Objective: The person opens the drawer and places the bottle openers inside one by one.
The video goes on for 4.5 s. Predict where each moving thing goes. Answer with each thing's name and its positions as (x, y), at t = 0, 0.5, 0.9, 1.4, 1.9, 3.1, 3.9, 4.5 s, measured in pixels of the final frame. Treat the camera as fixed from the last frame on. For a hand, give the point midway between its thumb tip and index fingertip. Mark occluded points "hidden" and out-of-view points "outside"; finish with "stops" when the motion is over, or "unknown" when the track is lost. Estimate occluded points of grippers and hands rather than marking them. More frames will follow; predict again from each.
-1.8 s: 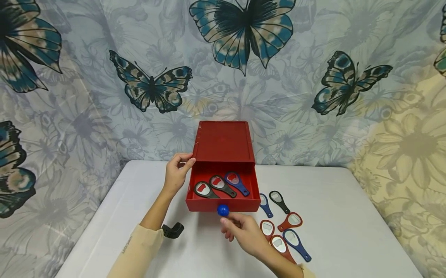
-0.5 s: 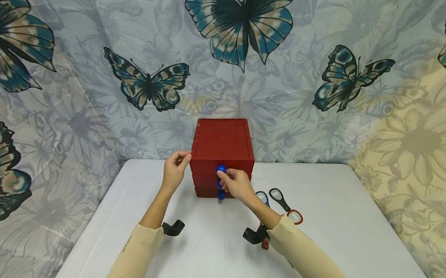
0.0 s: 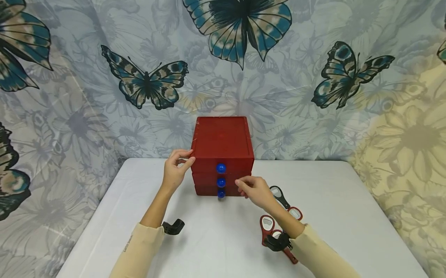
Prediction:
red drawer with blue knob: (222, 181) (222, 181) (222, 181) (222, 181) (220, 183) (220, 200) stops
right hand: (242, 184) (274, 210) (259, 209) (231, 190) (226, 190) (261, 222) (304, 242) (306, 245)

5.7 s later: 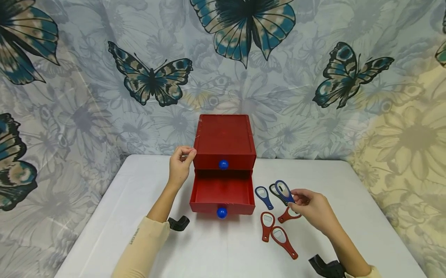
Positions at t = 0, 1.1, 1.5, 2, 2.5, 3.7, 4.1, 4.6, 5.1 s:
blue bottle opener: (286, 195) (225, 187) (215, 189) (210, 193) stops
right hand: (297, 200) (236, 192) (224, 193) (218, 195) (227, 188) (285, 229) (289, 244) (293, 248) (300, 247)

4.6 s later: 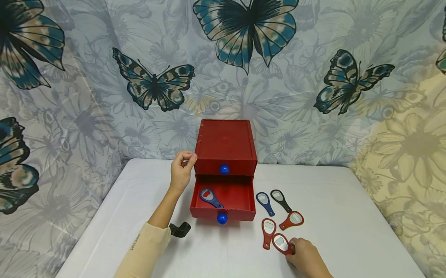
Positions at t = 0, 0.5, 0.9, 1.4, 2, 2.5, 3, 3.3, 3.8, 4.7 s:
red bottle opener: (284, 246) (293, 246) (289, 228) (271, 200) (235, 189) (226, 192) (226, 194) stops
right hand: (294, 256) (301, 254) (299, 235) (281, 207) (247, 195) (234, 197) (234, 198) (248, 187) (283, 199) (299, 222)

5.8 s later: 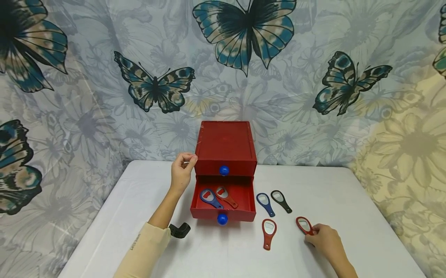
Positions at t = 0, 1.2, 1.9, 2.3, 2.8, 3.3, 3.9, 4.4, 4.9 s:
red bottle opener: (308, 229) (263, 189) (247, 183) (245, 183) (238, 187) (234, 188) hidden hidden (239, 191)
right hand: (316, 236) (272, 196) (258, 189) (256, 188) (247, 192) (244, 193) (239, 196) (234, 194) (232, 209)

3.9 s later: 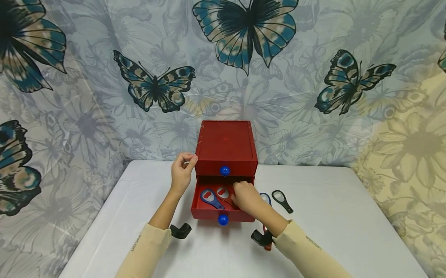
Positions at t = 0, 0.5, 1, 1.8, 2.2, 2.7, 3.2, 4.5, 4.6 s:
red drawer with blue knob: (224, 202) (224, 202) (224, 202) (224, 202) (225, 202) (224, 198) (225, 190) (225, 182) (225, 182)
right hand: (240, 196) (235, 195) (233, 210) (227, 230) (227, 225) (227, 217) (228, 200) stops

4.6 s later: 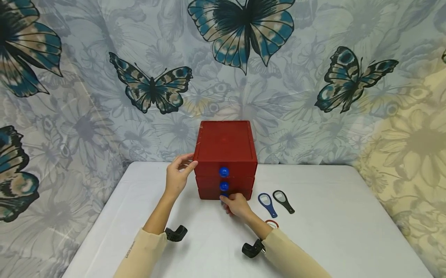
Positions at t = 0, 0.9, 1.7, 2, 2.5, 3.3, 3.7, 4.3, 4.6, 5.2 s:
red drawer with blue knob: (224, 195) (224, 207) (225, 218) stops
black bottle opener: (283, 201) (283, 201) (283, 201) (283, 201) (283, 201) (282, 200) (282, 200) (282, 201) (281, 203) (273, 203)
right hand: (228, 203) (230, 227) (230, 252) (233, 256) (259, 233) (292, 207) (294, 208) (293, 208) (291, 210) (283, 209)

